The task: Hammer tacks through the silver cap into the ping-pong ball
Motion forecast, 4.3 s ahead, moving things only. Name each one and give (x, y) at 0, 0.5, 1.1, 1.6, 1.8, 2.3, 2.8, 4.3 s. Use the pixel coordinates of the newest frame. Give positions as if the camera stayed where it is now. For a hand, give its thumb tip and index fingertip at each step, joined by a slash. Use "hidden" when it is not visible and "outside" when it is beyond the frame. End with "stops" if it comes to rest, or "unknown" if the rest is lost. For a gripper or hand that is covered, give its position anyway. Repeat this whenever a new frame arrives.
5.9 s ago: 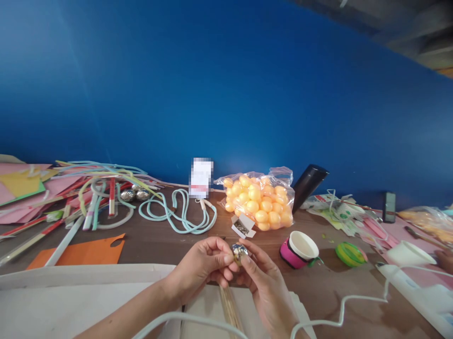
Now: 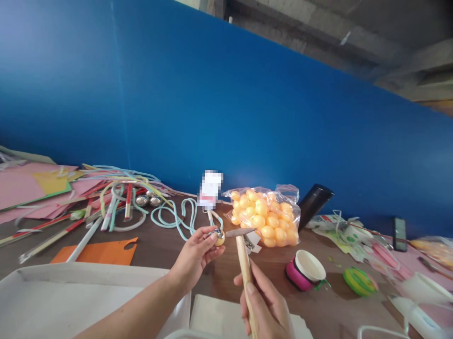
small wooden-handled hammer: (246, 269) (242, 270) (244, 270) (249, 269) (246, 269) (243, 271) (241, 272) (241, 283)
left hand: (216, 235)/(217, 228) (214, 232)/(217, 227) (214, 233)/(217, 228) (214, 234)/(217, 227) (214, 234)/(217, 227) (213, 232)/(217, 227) (214, 232)/(218, 228) (207, 227)/(210, 233)
right hand: (249, 280)/(245, 259) (248, 285)/(246, 261) (249, 284)/(247, 259) (251, 281)/(249, 259) (250, 281)/(248, 258) (248, 283)/(245, 260) (247, 285)/(245, 261) (239, 282)/(238, 267)

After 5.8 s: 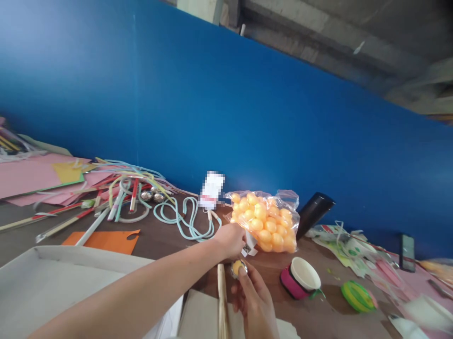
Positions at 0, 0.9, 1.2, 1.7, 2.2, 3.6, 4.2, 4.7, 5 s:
ping-pong ball with silver cap: (239, 269) (250, 267) (252, 267) (240, 267) (241, 269) (239, 270) stops
left hand: (245, 243)/(245, 245) (246, 246)/(246, 244) (246, 243)/(248, 244) (236, 265)/(230, 264) (236, 266)/(231, 266) (232, 266)/(231, 267) (231, 266)/(230, 268) (231, 269)/(229, 270) (231, 268)/(230, 266)
right hand: (242, 268)/(237, 262) (251, 266)/(248, 261) (252, 266)/(249, 260) (240, 270)/(242, 255) (241, 272)/(244, 256) (238, 276)/(240, 259) (238, 280)/(240, 259) stops

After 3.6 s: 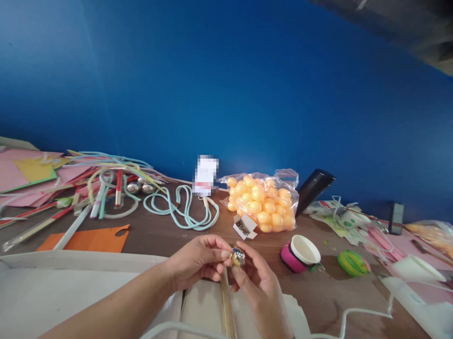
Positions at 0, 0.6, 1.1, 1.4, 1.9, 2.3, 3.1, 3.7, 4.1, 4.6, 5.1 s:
left hand: (230, 253)/(229, 254) (229, 254)/(228, 255) (229, 256)/(227, 258) (229, 256)/(228, 253) (229, 257)/(226, 255) (229, 258)/(226, 257) (230, 258)/(226, 258) (231, 258)/(226, 259) (232, 259)/(226, 260) (231, 258)/(225, 258) (235, 254)/(240, 259)
right hand: (236, 264)/(238, 245) (237, 267)/(239, 246) (235, 268)/(237, 245) (236, 269)/(238, 246) (236, 270)/(238, 246) (236, 269)/(238, 246) (236, 271)/(237, 247) (236, 270)/(237, 247) (236, 274)/(237, 249) (239, 266)/(238, 245) (238, 269)/(239, 244)

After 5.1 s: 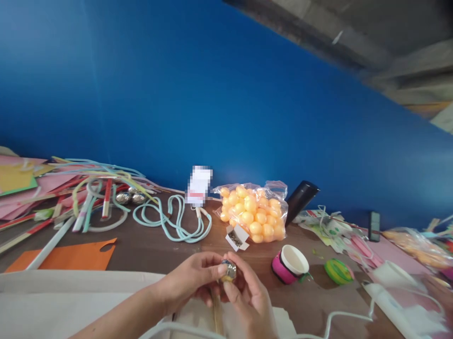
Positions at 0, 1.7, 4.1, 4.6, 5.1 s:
ping-pong ball with silver cap: (228, 271) (210, 242) (211, 244) (208, 238) (211, 239)
small wooden-handled hammer: (217, 312) (233, 271) hidden hidden hidden
left hand: (229, 267)/(233, 271) (208, 236)/(207, 238) (210, 234)/(208, 238) (203, 231)/(209, 227) (207, 234)/(212, 229)

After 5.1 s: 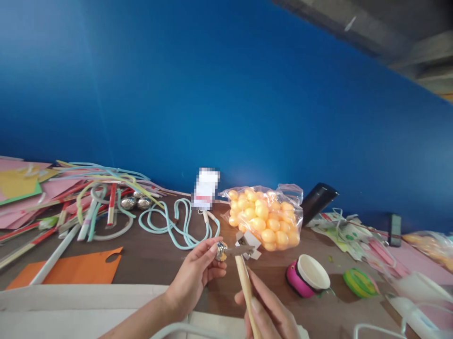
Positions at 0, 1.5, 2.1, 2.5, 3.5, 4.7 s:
ping-pong ball with silver cap: (221, 251) (220, 254) (220, 254) (211, 244) (237, 279) (268, 274)
small wooden-handled hammer: hidden (247, 292) (249, 292) (244, 291) (233, 337) (233, 337)
left hand: (217, 246)/(222, 239) (217, 246)/(221, 244) (217, 247)/(221, 245) (206, 240)/(208, 240) (231, 265)/(242, 272) (259, 244)/(255, 235)

